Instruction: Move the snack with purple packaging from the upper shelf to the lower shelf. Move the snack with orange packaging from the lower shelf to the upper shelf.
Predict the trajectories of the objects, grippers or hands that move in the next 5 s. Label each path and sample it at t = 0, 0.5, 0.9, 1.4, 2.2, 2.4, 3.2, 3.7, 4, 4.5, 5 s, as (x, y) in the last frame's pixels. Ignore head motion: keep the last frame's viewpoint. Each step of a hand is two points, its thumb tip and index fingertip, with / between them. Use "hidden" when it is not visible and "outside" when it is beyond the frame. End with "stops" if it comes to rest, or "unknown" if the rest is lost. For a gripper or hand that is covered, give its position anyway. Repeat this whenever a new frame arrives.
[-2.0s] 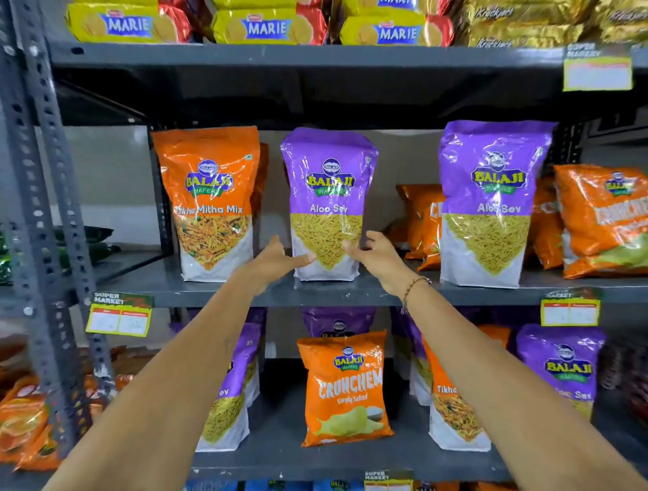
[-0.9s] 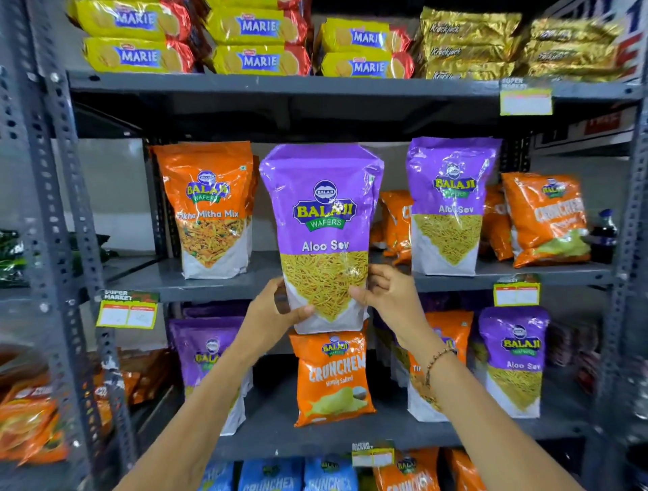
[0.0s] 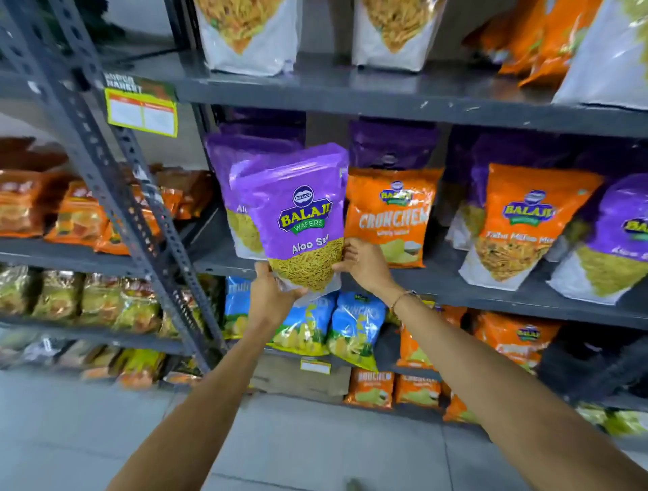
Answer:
purple Aloo Sev pouch: (301, 223) (306, 210) (311, 206) (315, 213) stops
orange Tikha Mitha Mix pouch: (521, 228) (521, 228) (521, 228) (521, 228) (521, 228) (531, 222) (534, 242) (551, 60) outside outside outside
left hand: (307, 289)/(279, 268) (318, 268)/(294, 259) (322, 264)/(293, 252) (332, 270)/(332, 285) (494, 266)/(459, 239) (490, 272)/(467, 256) (477, 297)/(452, 289) (469, 195)/(429, 174) (442, 4)/(395, 17) (376, 27)/(367, 11) (388, 37)/(369, 40)
right hand: (335, 270)/(338, 252) (336, 242)/(340, 229) (364, 264)/(359, 266) (426, 284)/(421, 282) (520, 271)/(528, 259) (510, 274)/(521, 259) (507, 305)/(520, 286) (525, 196)/(546, 169) (508, 0)/outside (417, 20)/(434, 21) (421, 35)/(434, 43)

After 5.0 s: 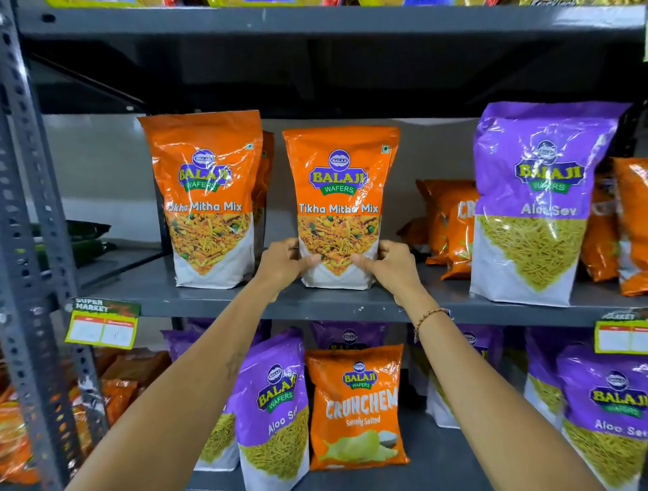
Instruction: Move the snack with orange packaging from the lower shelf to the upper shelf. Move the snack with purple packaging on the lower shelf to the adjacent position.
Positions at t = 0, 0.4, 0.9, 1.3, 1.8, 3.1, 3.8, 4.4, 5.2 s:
purple Aloo Sev pouch: (271, 407) (271, 407) (271, 407) (271, 407) (271, 407) (248, 412) (474, 417) (489, 394) (491, 403)
orange Tikha Mitha Mix pouch: (339, 206) (340, 206) (340, 260) stops
left hand: (324, 258)/(311, 258) (326, 257)/(309, 260) (313, 249)/(296, 242) (365, 255)/(366, 264) (296, 427)/(268, 412) outside/(232, 480) outside/(429, 465) (491, 460)/(454, 434) (444, 437)/(441, 436)
right hand: (350, 255)/(362, 259) (352, 254)/(363, 255) (376, 253)/(390, 239) (399, 276)/(398, 270) (367, 430)/(365, 421) outside/(290, 447) outside/(487, 475) (507, 471)/(507, 438) (505, 433)/(531, 411)

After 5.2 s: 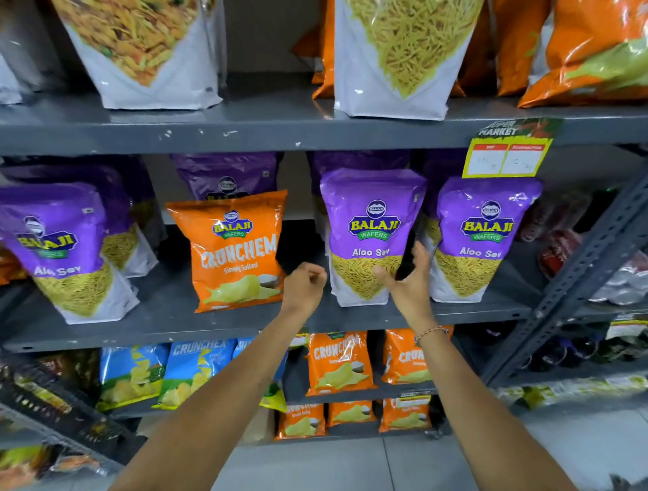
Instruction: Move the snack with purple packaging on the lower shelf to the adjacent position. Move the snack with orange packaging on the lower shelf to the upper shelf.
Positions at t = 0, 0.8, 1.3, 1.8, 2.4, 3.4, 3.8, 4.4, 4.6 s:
purple Aloo Sev pouch: (400, 46) outside outside (219, 38) (129, 256) (138, 255) (127, 257) stops
orange Crunchem chips bag: (233, 251) (233, 251) (233, 251) (233, 251) (233, 251) (233, 251) (237, 247) (258, 254) (261, 256)
left hand: (320, 275)/(319, 274) (405, 8)/outside (383, 48)/outside (191, 220)/(162, 168) (138, 335)/(93, 315) (169, 312)/(106, 312) (222, 291)/(197, 264) (235, 291)/(213, 279) (232, 295)/(210, 279)
right hand: (372, 266)/(407, 246) (427, 19)/(479, 4) (410, 40)/outside (232, 214)/(265, 149) (144, 328)/(166, 279) (262, 262)/(274, 257) (258, 286)/(288, 261) (278, 293)/(289, 276) (281, 300)/(291, 281)

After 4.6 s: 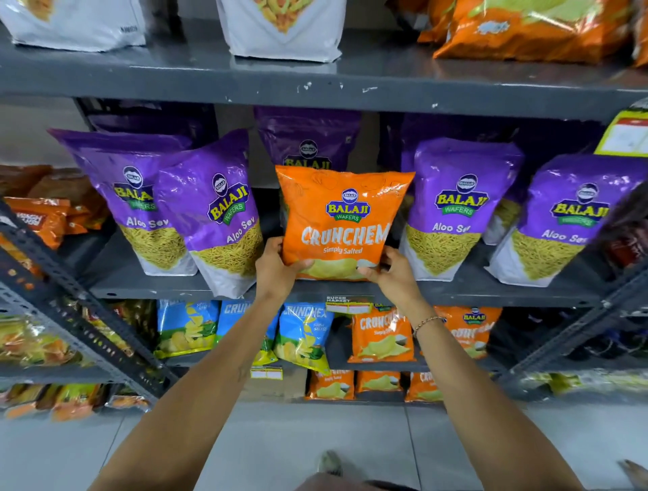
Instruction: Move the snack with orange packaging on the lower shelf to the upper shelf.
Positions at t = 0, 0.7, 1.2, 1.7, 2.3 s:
orange Crunchem chips bag: (341, 224) (367, 55) outside outside outside
left hand: (312, 260)/(287, 243) (295, 174)/(246, 128) outside outside (552, 6)/outside
right hand: (358, 269)/(366, 251) (435, 180)/(465, 129) outside outside outside

